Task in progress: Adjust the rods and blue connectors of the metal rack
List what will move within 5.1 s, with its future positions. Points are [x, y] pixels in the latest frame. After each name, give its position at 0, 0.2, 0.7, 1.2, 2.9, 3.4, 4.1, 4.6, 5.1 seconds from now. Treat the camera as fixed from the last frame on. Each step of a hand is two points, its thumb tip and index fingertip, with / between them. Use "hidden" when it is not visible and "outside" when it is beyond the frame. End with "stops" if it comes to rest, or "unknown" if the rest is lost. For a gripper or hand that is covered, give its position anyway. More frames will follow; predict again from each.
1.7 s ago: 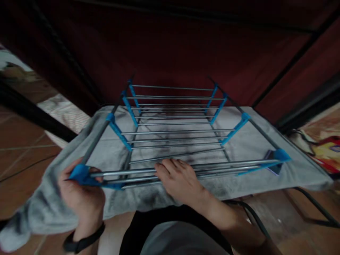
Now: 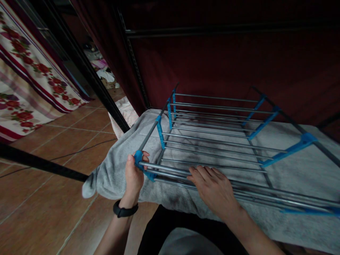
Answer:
right hand: [190, 176]/[190, 173] [190, 176]/[190, 173] [190, 176]/[190, 171] [190, 176]/[189, 172] [193, 175]/[191, 173] [191, 176]/[190, 171] [197, 179]/[190, 171] stops

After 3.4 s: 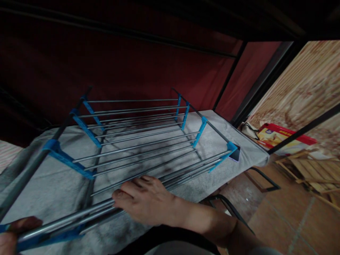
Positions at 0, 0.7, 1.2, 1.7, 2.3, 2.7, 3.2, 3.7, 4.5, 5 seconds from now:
metal rack with blue connectors: [149, 147] [143, 149] [140, 153] [134, 159] [136, 157] [136, 158] [136, 158] [139, 153] [148, 148] [149, 149]
right hand: [120, 204]/[119, 199] [129, 202]/[116, 199] [130, 202]/[117, 200] [127, 206]/[117, 200] [128, 203]/[117, 201] [130, 202]/[116, 200] [130, 202]/[116, 200] [129, 202]/[116, 199] [160, 208]/[150, 202] [154, 200]/[148, 198]

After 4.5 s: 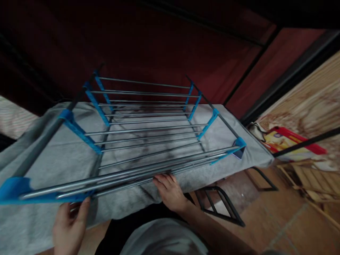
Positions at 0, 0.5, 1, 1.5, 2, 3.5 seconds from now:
right hand: [160, 189]/[152, 182] [155, 181]/[150, 178] [158, 182]/[150, 178] [131, 192]/[125, 186] [89, 204]/[90, 199] [84, 203]/[84, 200]

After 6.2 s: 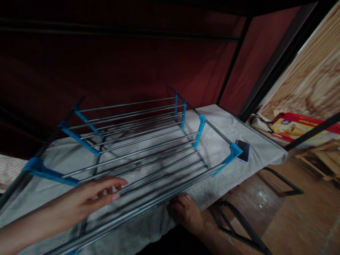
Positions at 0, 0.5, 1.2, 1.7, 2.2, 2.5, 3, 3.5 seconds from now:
metal rack with blue connectors: [149, 154] [149, 148] [149, 148] [146, 145] [146, 145] [146, 145] [148, 144] [148, 142]
loose metal rod: [149, 176] [152, 173] [150, 162] [134, 142] [139, 140] [138, 139] [140, 140] [142, 139]
left hand: [114, 194]/[118, 182] [158, 175]/[163, 172] [157, 164]/[158, 161] [145, 141]/[147, 138] [151, 139]/[154, 138] [150, 138]/[153, 138] [152, 138]/[155, 139] [155, 137]/[157, 138]
right hand: [176, 209]/[171, 208] [172, 207]/[170, 206] [170, 203]/[172, 205] [173, 208]/[168, 213] [194, 205]/[190, 203] [237, 154]/[224, 152] [217, 133]/[212, 128] [216, 133]/[211, 129]

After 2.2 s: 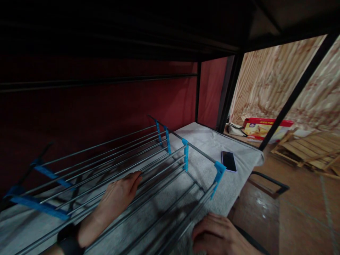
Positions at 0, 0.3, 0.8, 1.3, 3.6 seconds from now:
loose metal rod: [123, 184] [123, 183] [125, 184] [127, 182] [133, 181]
right hand: [198, 254]/[194, 253] [221, 177]/[210, 178] [201, 155]/[196, 151] [201, 156]/[195, 153] [144, 182]/[147, 179]

